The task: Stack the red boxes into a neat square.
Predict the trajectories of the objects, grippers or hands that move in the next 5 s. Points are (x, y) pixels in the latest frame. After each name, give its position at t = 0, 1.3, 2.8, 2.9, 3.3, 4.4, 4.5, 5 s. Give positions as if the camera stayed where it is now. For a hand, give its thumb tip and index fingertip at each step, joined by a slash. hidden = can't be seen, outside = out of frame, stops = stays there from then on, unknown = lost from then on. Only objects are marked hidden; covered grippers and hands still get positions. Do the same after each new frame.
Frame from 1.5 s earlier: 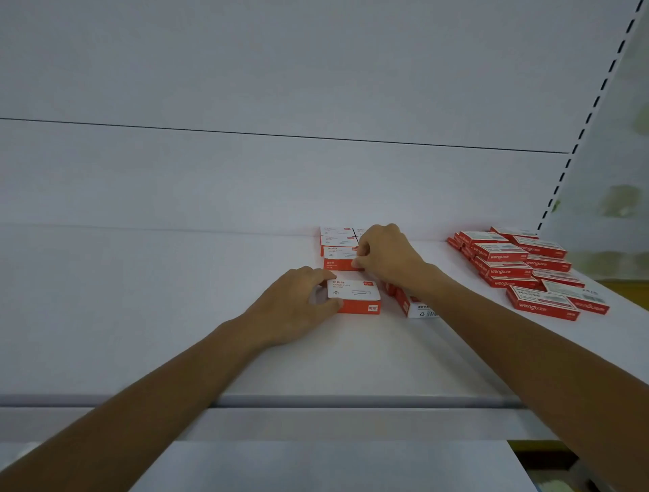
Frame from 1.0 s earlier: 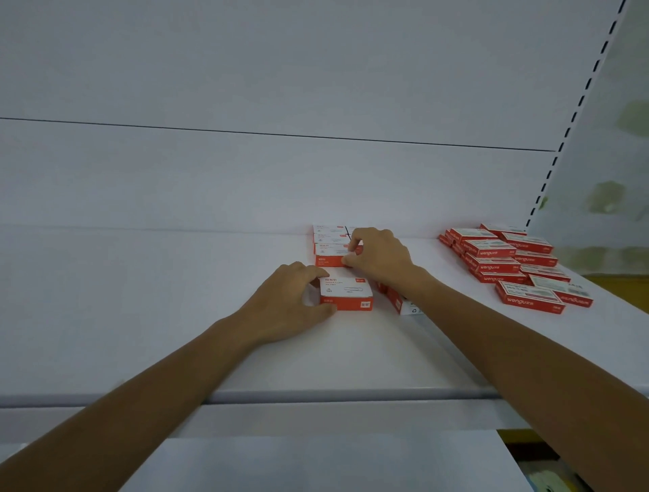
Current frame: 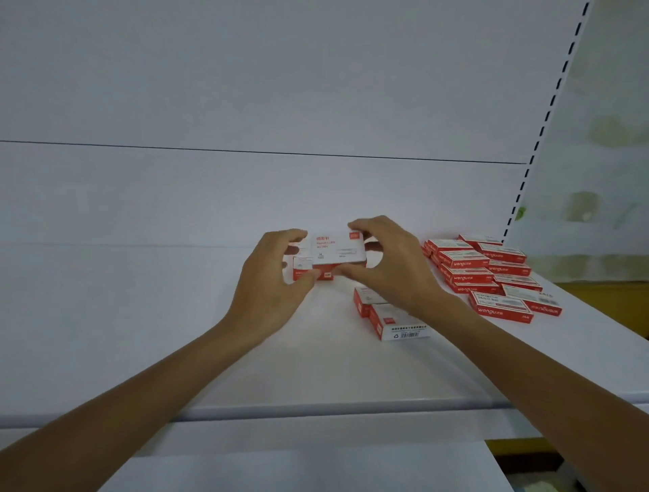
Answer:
white-topped red box: (337, 249) (358, 271) stops
white-topped red box: (368, 298) (368, 298) (368, 298) (360, 296) (352, 291) (333, 240) (333, 241) (318, 290)
left hand: (318, 268)/(307, 227) (351, 308)/(354, 283) (354, 310)/(360, 290) (352, 310)/(356, 288) (345, 304)/(351, 283) (331, 308)/(319, 244) (333, 308)/(316, 242) (313, 317)/(316, 294)
right hand: (334, 265)/(348, 223) (358, 276)/(366, 262) (375, 277)/(378, 288) (366, 287)/(370, 283) (359, 294)/(362, 276) (338, 259)/(352, 218) (340, 259)/(354, 218) (323, 298)/(326, 273)

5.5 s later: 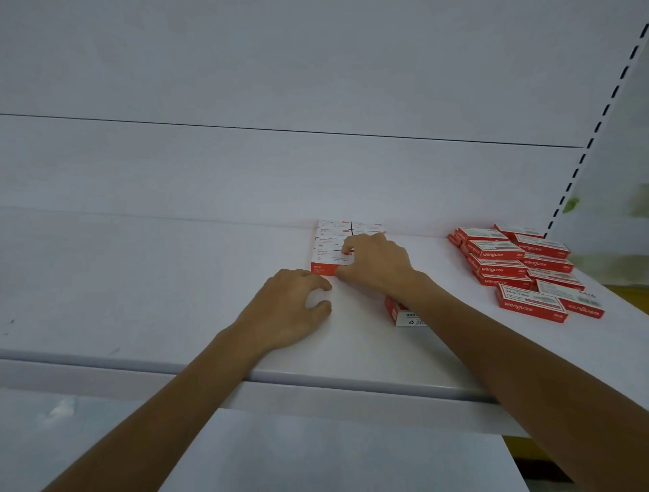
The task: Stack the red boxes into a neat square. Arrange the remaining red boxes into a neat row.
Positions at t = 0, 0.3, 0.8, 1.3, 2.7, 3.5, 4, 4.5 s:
white-topped red box: (405, 313) (405, 313) (417, 306) (390, 288) (380, 268) (363, 264) stops
red Wengu staple box: hidden hidden hidden hidden hidden hidden (481, 236) (488, 255)
pile of red Wengu staple boxes: (519, 268) (519, 268) (519, 268) (519, 268) (519, 268) (519, 268) (516, 273) (535, 300)
left hand: (328, 296)/(333, 280) (328, 296)/(334, 280) (413, 323)/(403, 286) (387, 297)/(381, 277) (385, 305)/(382, 281) (472, 243)/(461, 242) (496, 231)/(476, 227) (507, 251)/(501, 246)
right hand: (337, 265)/(342, 248) (334, 269)/(342, 247) (417, 309)/(405, 282) (401, 284)/(403, 271) (386, 276)/(389, 257) (509, 222)/(509, 218) (510, 227)/(506, 238) (522, 244)/(508, 245)

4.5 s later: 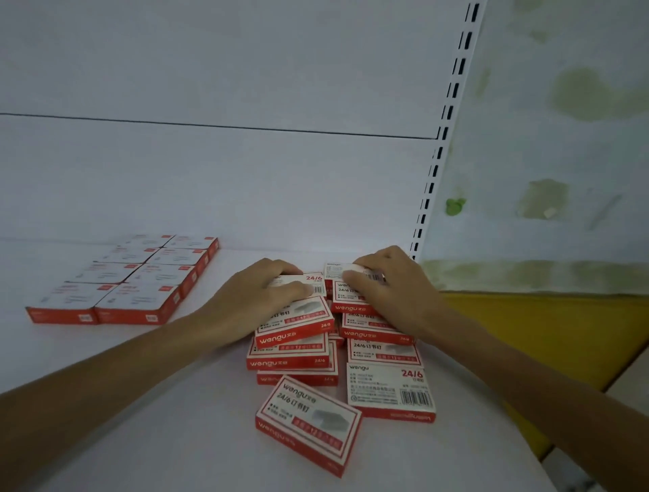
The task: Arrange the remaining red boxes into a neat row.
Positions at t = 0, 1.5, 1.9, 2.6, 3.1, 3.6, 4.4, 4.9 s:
red Wengu staple box: hidden (295, 212) (269, 211) (272, 212) (284, 208) (290, 252) (282, 251) (279, 251)
red Wengu staple box: (300, 284) (289, 305) stops
left hand: (313, 280)/(313, 272) (295, 200)/(314, 216) (254, 207)/(275, 209) (313, 239)/(284, 192) (296, 240)/(279, 185) (274, 267)/(280, 275) (284, 265)/(287, 284) (312, 289)/(331, 281)
right hand: (344, 267)/(347, 266) (301, 234)/(308, 194) (303, 242)/(301, 188) (295, 227)/(286, 201) (296, 229)/(302, 195) (302, 263)/(306, 244) (295, 250)/(318, 254) (338, 289)/(333, 287)

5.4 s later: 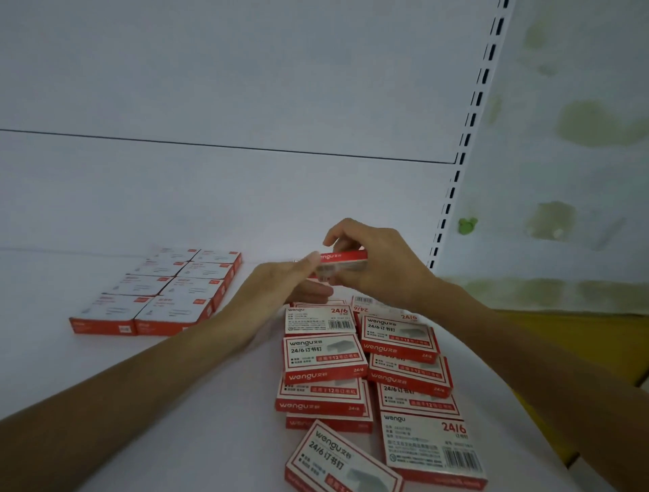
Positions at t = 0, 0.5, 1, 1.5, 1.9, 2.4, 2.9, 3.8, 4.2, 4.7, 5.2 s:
red Wengu staple box: (340, 263) (333, 268) (289, 260) (303, 279) (336, 237) (353, 246) (359, 271) (354, 271) (340, 275) stops
red Wengu staple box: (319, 320) (319, 320) (319, 320) (319, 320) (319, 320) (319, 320) (319, 320) (322, 318) (319, 310) (273, 264) (276, 274)
left hand: (318, 250)/(335, 265) (322, 274)/(310, 254) (277, 237)/(303, 244) (286, 229)/(310, 261) (315, 267)/(309, 218) (315, 274)/(320, 258) (312, 284)/(329, 303) (318, 299)/(322, 303) (312, 317)/(309, 296) (279, 262)/(293, 258) (272, 284)/(285, 242)
right hand: (322, 277)/(323, 250) (320, 290)/(309, 237) (333, 273)/(308, 222) (310, 286)/(292, 248) (337, 252)/(341, 214) (351, 256)/(360, 222) (361, 277)/(368, 265) (348, 259)/(345, 261) (321, 310)/(323, 297) (276, 305)/(267, 260) (289, 274)/(293, 222)

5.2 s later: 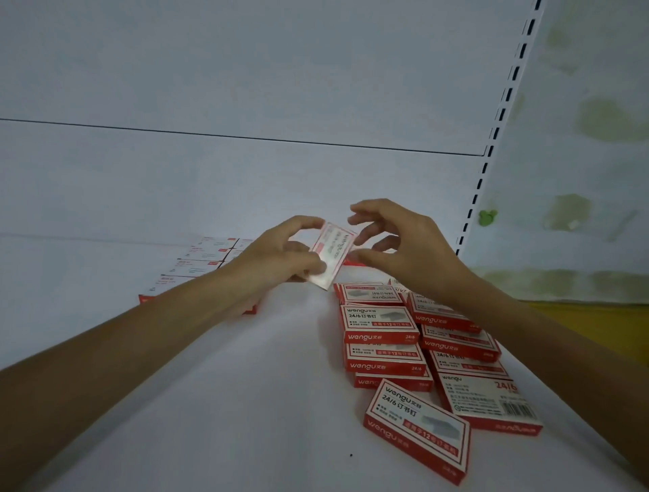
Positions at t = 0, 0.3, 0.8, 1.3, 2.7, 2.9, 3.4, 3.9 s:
red Wengu staple box: (331, 255) (323, 233) (352, 232) (356, 215) (345, 266) (345, 265) (344, 265) (354, 263)
left hand: (328, 263)/(338, 225) (336, 235)/(322, 201) (336, 286)/(336, 238) (344, 265)/(335, 209) (345, 286)/(348, 274) (345, 286)/(348, 275) (353, 289)/(348, 276) (353, 287)/(348, 274)
right hand: (344, 254)/(345, 207) (331, 240)/(339, 221) (362, 246)/(365, 212) (365, 230)/(369, 198) (352, 272)/(354, 259) (351, 270)/(353, 257) (348, 267)/(352, 259) (367, 278)/(363, 277)

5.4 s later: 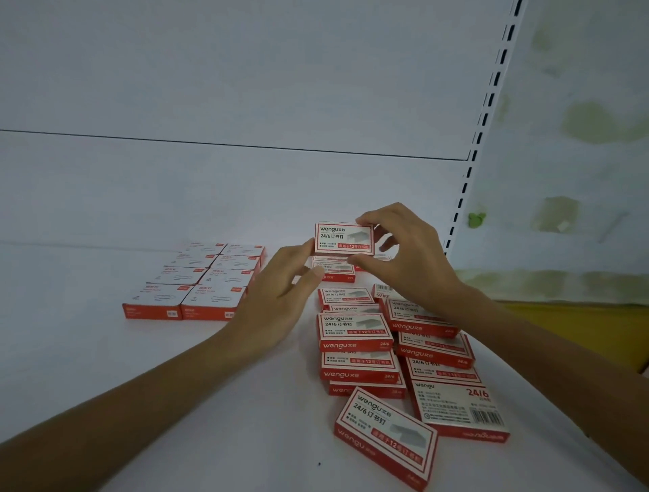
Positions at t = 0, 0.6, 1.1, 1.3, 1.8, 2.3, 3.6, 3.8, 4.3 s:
red Wengu staple box: (345, 239) (379, 234) (389, 275) (382, 274) (378, 271) (371, 275) stops
red Wengu staple box: (347, 297) (347, 297) (347, 297) (347, 297) (347, 297) (346, 295) (331, 251) (332, 245) (343, 240)
left hand: (324, 260)/(339, 234) (366, 266)/(374, 232) (344, 277)/(350, 277) (339, 278)/(350, 281) (334, 279)/(348, 290) (312, 283)/(326, 280) (313, 265)/(299, 236) (312, 256)/(304, 230) (320, 269)/(321, 226)
right hand: (347, 255)/(353, 219) (382, 249)/(385, 211) (390, 278)/(390, 265) (386, 277)/(389, 269) (381, 275)/(385, 267) (372, 275)/(380, 272) (339, 269)/(346, 238) (338, 262)/(347, 230) (352, 255)/(358, 215)

